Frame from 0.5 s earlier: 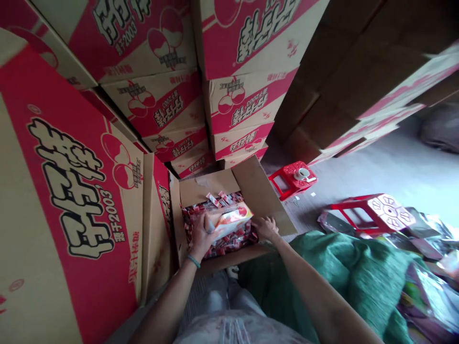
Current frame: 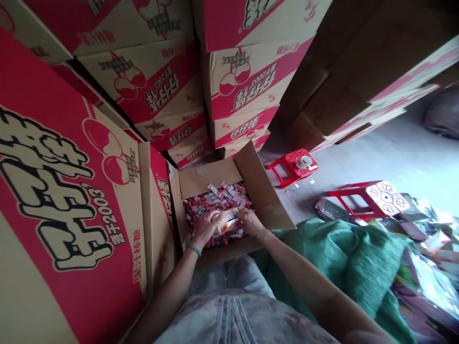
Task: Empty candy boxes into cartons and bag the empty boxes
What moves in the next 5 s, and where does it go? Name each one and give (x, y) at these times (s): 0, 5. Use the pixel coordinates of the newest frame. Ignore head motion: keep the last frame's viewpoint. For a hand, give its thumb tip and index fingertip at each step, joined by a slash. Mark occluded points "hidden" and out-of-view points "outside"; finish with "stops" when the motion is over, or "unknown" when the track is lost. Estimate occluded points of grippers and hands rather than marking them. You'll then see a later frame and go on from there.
white and orange candy box: (227, 223) (202, 204)
right hand: (238, 224)/(234, 218) (227, 204)/(228, 205)

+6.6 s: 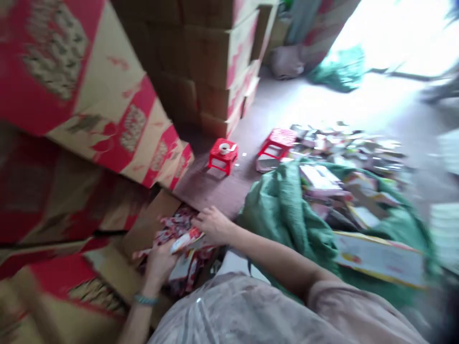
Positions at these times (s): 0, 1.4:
right hand: (196, 241)/(192, 224) (385, 218)/(377, 217)

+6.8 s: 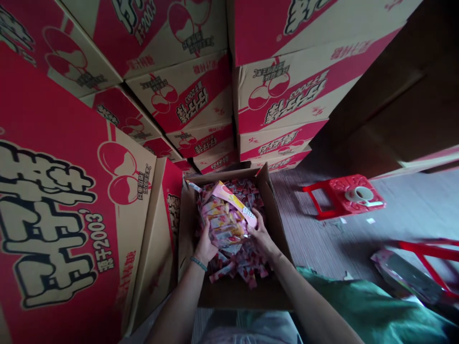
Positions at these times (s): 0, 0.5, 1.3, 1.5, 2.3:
pink candy box with fruit pictures: (227, 214) (213, 217) (213, 216) (225, 216) (216, 217)
left hand: (206, 217)/(219, 214) (194, 224)/(213, 215) unknown
right hand: (247, 226)/(254, 208) (241, 228)/(236, 213) (235, 235)/(233, 213) (244, 229)/(245, 212) (249, 242)/(253, 219)

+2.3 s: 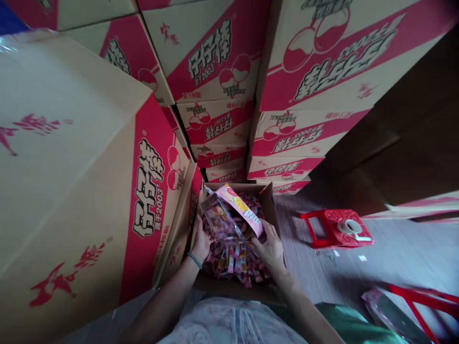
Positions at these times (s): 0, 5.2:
left hand: (199, 218)/(211, 217) (219, 257)/(213, 238)
right hand: (256, 235)/(260, 219) (340, 282)/(336, 275)

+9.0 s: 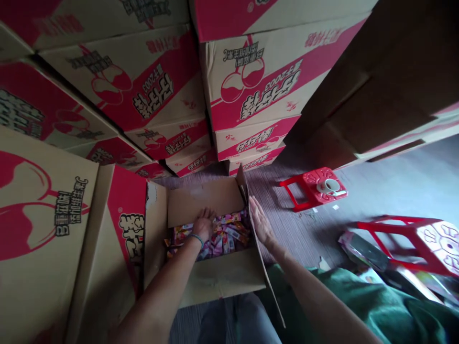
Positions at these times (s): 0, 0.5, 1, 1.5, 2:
left hand: (217, 223)/(216, 212) (225, 250)/(220, 231) (195, 265)/(191, 247) (178, 264)/(159, 251) (170, 248)/(165, 236)
right hand: (251, 213)/(245, 201) (235, 210)/(235, 197) (219, 224)/(224, 211) (212, 208)/(214, 196) (210, 209)/(212, 197)

